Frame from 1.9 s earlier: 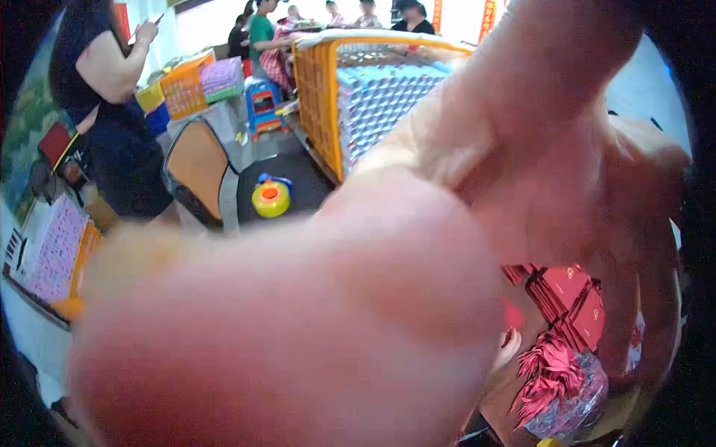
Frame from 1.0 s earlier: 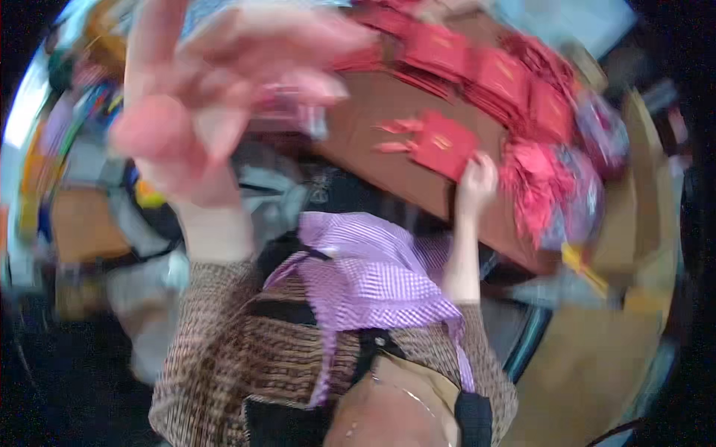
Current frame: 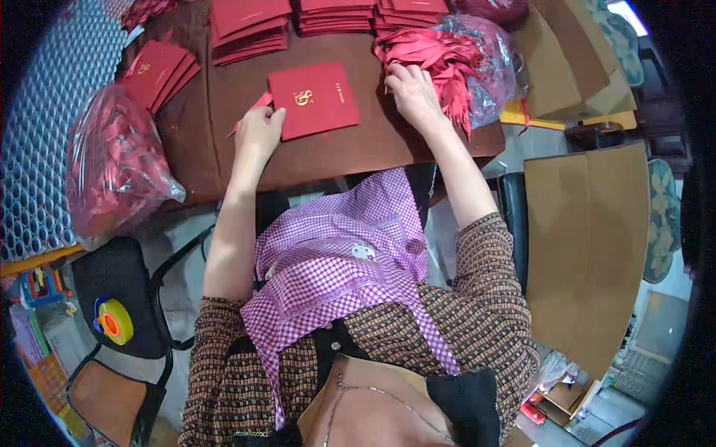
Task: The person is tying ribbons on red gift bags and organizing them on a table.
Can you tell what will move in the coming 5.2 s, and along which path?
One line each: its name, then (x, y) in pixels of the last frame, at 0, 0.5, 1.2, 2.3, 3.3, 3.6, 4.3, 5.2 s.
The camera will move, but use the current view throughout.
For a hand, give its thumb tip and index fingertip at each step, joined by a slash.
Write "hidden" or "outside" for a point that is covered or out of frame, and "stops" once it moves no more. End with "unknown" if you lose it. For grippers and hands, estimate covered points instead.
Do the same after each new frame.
red gift bag with gold logo: (313, 101) (312, 103) (297, 140) (302, 166) (312, 173) (313, 178) (321, 191) (309, 175)
red satin ribbon: hidden hidden hidden (387, 118) (400, 116) (401, 117) (402, 115) (347, 151)
left hand: (283, 111)/(272, 112) (283, 110)/(274, 112) (270, 129)/(272, 112) (288, 136)/(286, 115) (294, 144)/(295, 122) (296, 146)/(302, 133) (299, 142)/(301, 143) (237, 128)/(241, 124)
right hand: (397, 89)/(390, 82) (391, 90)/(380, 83) (328, 94)/(324, 87) (303, 126)/(312, 124) (318, 123)/(307, 118) (320, 129)/(315, 127) (324, 141)/(320, 137) (327, 133)/(324, 127)

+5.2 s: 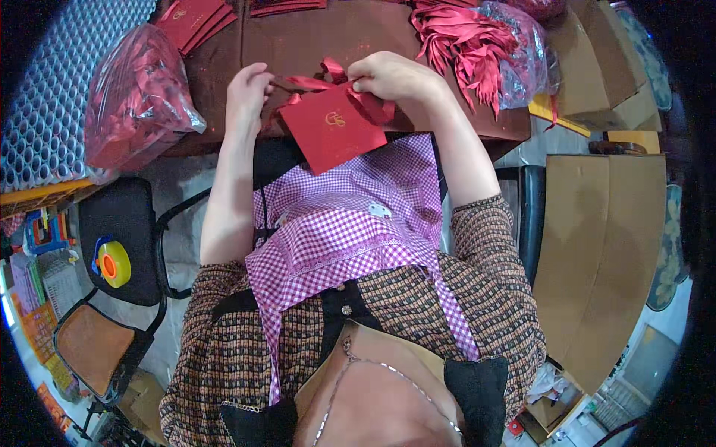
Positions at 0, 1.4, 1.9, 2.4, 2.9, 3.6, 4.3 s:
red gift bag with gold logo: (333, 126) (350, 119) (363, 113) (367, 110) (361, 115) (372, 108) (359, 143)
red satin ribbon: (375, 108) (375, 103) (351, 89) (350, 89) (349, 87) (350, 86) (363, 152)
left hand: (267, 76)/(271, 72) (301, 110)/(298, 109) (309, 114)/(304, 109) (312, 115)/(310, 107) (313, 113)/(313, 104) (312, 111)/(312, 102) (325, 119)/(327, 106)
right hand: (357, 87)/(355, 83) (386, 76)/(376, 67) (332, 116)/(333, 109) (329, 112)/(332, 107) (332, 113)/(332, 108) (329, 110)/(331, 106) (354, 114)/(352, 109)

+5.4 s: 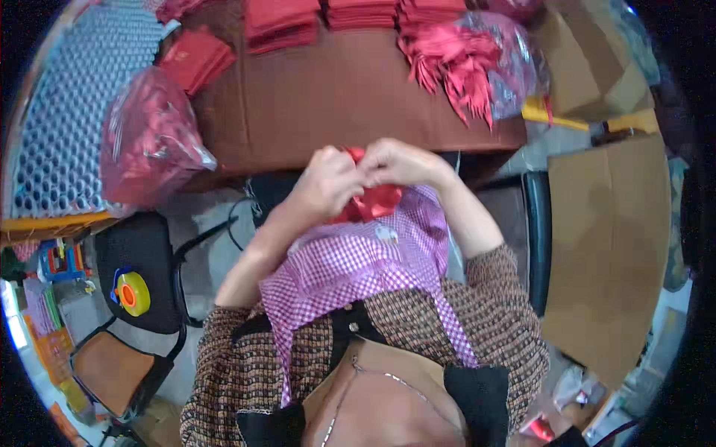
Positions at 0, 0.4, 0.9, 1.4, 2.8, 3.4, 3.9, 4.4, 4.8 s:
red gift bag with gold logo: (365, 199) (352, 190) (339, 195) (329, 180) outside (198, 68) (191, 76) outside hidden
red satin ribbon: (378, 201) (372, 193) (363, 192) (341, 146) hidden hidden hidden hidden hidden
small stack of red gift bags: (197, 59) (197, 59) (197, 59) (197, 59) (197, 59) (191, 61) (185, 68) outside outside
left hand: (359, 192)/(360, 184) (336, 175)/(314, 139) (310, 193)/(316, 177) (289, 175)/(297, 155) (133, 6)/(141, 12) (193, 57)/(176, 62) (189, 65)/(184, 64) outside outside
right hand: (368, 186)/(359, 180) (377, 169)/(373, 163) (396, 130)/(398, 123) (372, 133)/(367, 145) outside (216, 55)/(232, 47) (204, 51)/(213, 55) outside outside

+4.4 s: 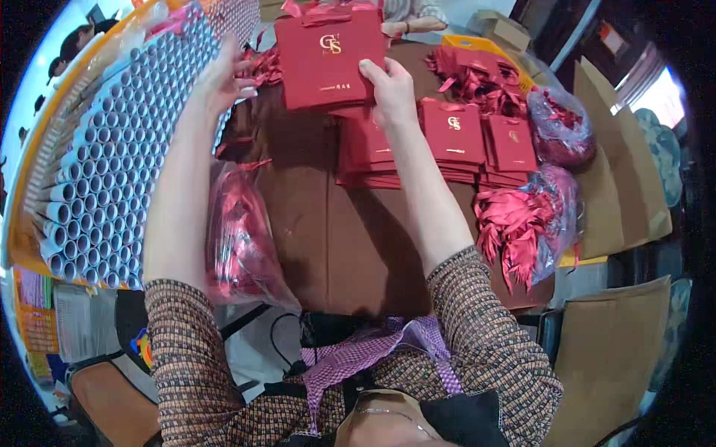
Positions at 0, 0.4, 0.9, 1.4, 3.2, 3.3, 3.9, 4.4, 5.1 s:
red gift bag with gold logo: (332, 58) hidden hidden hidden (376, 60) (406, 71) hidden hidden hidden
small stack of red gift bags: (332, 64) (417, 131) (415, 230) (391, 255) (366, 58) (396, 70) (398, 76) (397, 71) (397, 71)
left hand: (233, 35)/(238, 57) (368, 150)/(335, 106) (387, 240)/(369, 206) (355, 253)/(380, 232) (386, 231)/(384, 227) (390, 232)/(388, 228) (388, 236)/(386, 230) (388, 229)/(386, 224) (403, 233)/(401, 221)
right hand: (358, 62)/(358, 56) (429, 169)/(446, 126) (405, 248)/(411, 223) (393, 234)/(398, 211) (382, 51)/(380, 50) (408, 67)/(409, 68) (412, 75)/(415, 64) (417, 61)/(412, 55) (521, 253)/(503, 223)

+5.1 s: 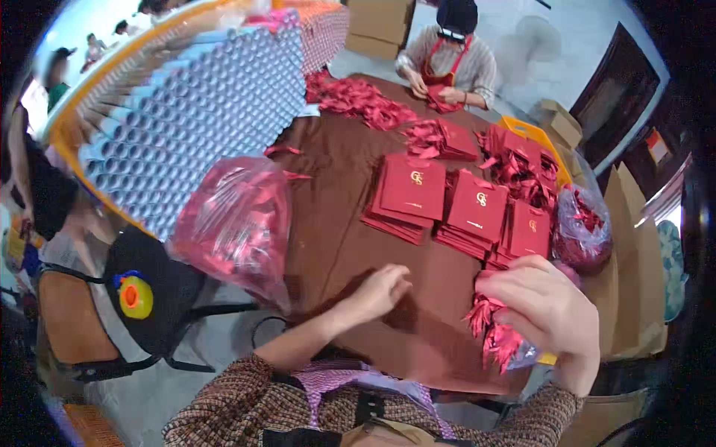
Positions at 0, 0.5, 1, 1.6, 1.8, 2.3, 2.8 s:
purple-framed eyeglasses: hidden hidden hidden outside outside (360, 372) (322, 362)

